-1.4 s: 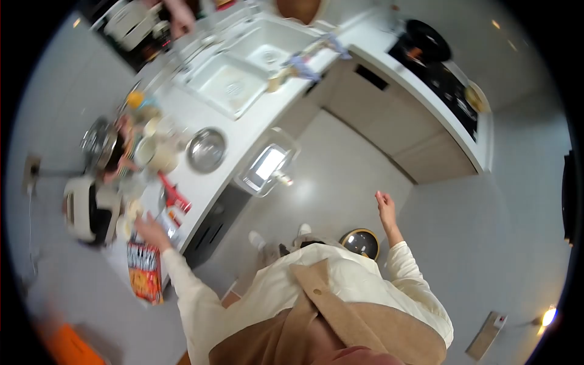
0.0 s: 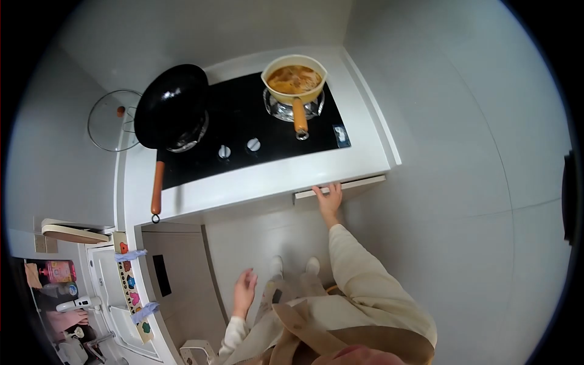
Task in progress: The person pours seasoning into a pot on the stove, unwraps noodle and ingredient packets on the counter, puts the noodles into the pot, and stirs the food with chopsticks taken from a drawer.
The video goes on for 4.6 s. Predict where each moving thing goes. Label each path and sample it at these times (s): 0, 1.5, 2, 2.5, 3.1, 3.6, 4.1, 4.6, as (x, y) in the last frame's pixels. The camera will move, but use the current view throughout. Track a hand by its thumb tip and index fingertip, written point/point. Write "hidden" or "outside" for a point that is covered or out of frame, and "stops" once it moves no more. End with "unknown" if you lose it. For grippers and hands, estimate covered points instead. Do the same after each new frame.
pull-out drawer with wire rack: (339, 189) (325, 233) (331, 232) (338, 228) (343, 227) stops
pair of lavender chopsticks: hidden hidden hidden hidden (342, 218) (302, 239) (289, 259) (275, 272)
left hand: (255, 278)/(251, 271) (319, 278)/(321, 270) (317, 280)/(321, 270) (320, 279)/(323, 270) (314, 246)/(318, 239) (304, 239)/(313, 238) (282, 255)/(290, 256) (268, 270)/(276, 269)
right hand: (313, 187)/(325, 187) (301, 212)/(293, 202) (304, 199)/(302, 193) (316, 190)/(320, 189) (359, 214)/(355, 213) (342, 232)/(336, 230) (326, 212)/(326, 202) (317, 201)/(320, 194)

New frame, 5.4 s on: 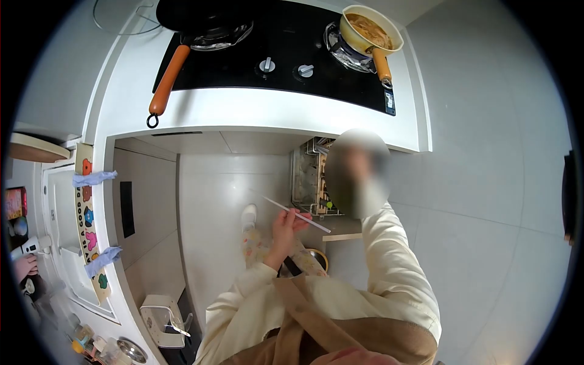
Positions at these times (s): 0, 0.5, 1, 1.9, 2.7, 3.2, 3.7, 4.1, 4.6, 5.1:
pull-out drawer with wire rack: (334, 192) (334, 192) (334, 192) (346, 164) hidden hidden hidden hidden hidden hidden
pair of lavender chopsticks: (296, 214) (297, 216) (352, 182) (395, 184) (414, 37) (409, 44) (408, 37) (410, 36) (416, 32) (434, 27)
left hand: (291, 210)/(298, 213) (289, 212)/(296, 212) (359, 186)/(363, 185) (396, 181)/(399, 180) (392, 73)/(382, 77) (394, 75)/(389, 78) (393, 75)/(389, 78) (393, 76)/(389, 78) (393, 75)/(389, 78) (325, 68)/(315, 59)
right hand: (343, 152)/(348, 155) (341, 150)/(346, 153) (384, 214)/(380, 213) (362, 207)/(363, 194) (420, 32)/(415, 38) (430, 43)/(418, 45) (408, 29)/(408, 35) (426, 31)/(413, 36) (411, 27)/(413, 33) (438, 20)/(437, 31)

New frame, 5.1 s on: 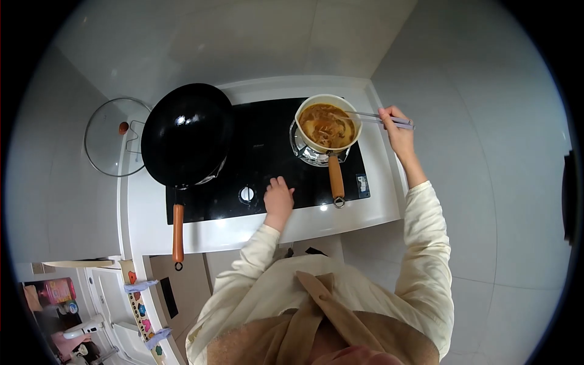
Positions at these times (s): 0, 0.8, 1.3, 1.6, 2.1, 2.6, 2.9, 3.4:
pair of lavender chopsticks: (378, 119) (342, 117) (347, 114) (356, 122) (352, 136) (352, 143) (366, 137) (411, 128)
left hand: (292, 188)/(281, 183) (281, 190)/(278, 186) (285, 194)/(277, 185) (284, 199)/(277, 191) (292, 206)/(287, 199) (282, 209)/(278, 203) stops
right hand: (380, 109)/(383, 119) (336, 108)/(340, 115) (365, 103)/(353, 111) (370, 109)/(360, 118) (352, 125)/(349, 135) (348, 145)/(357, 150) (364, 131)/(368, 137) (417, 115)/(403, 119)

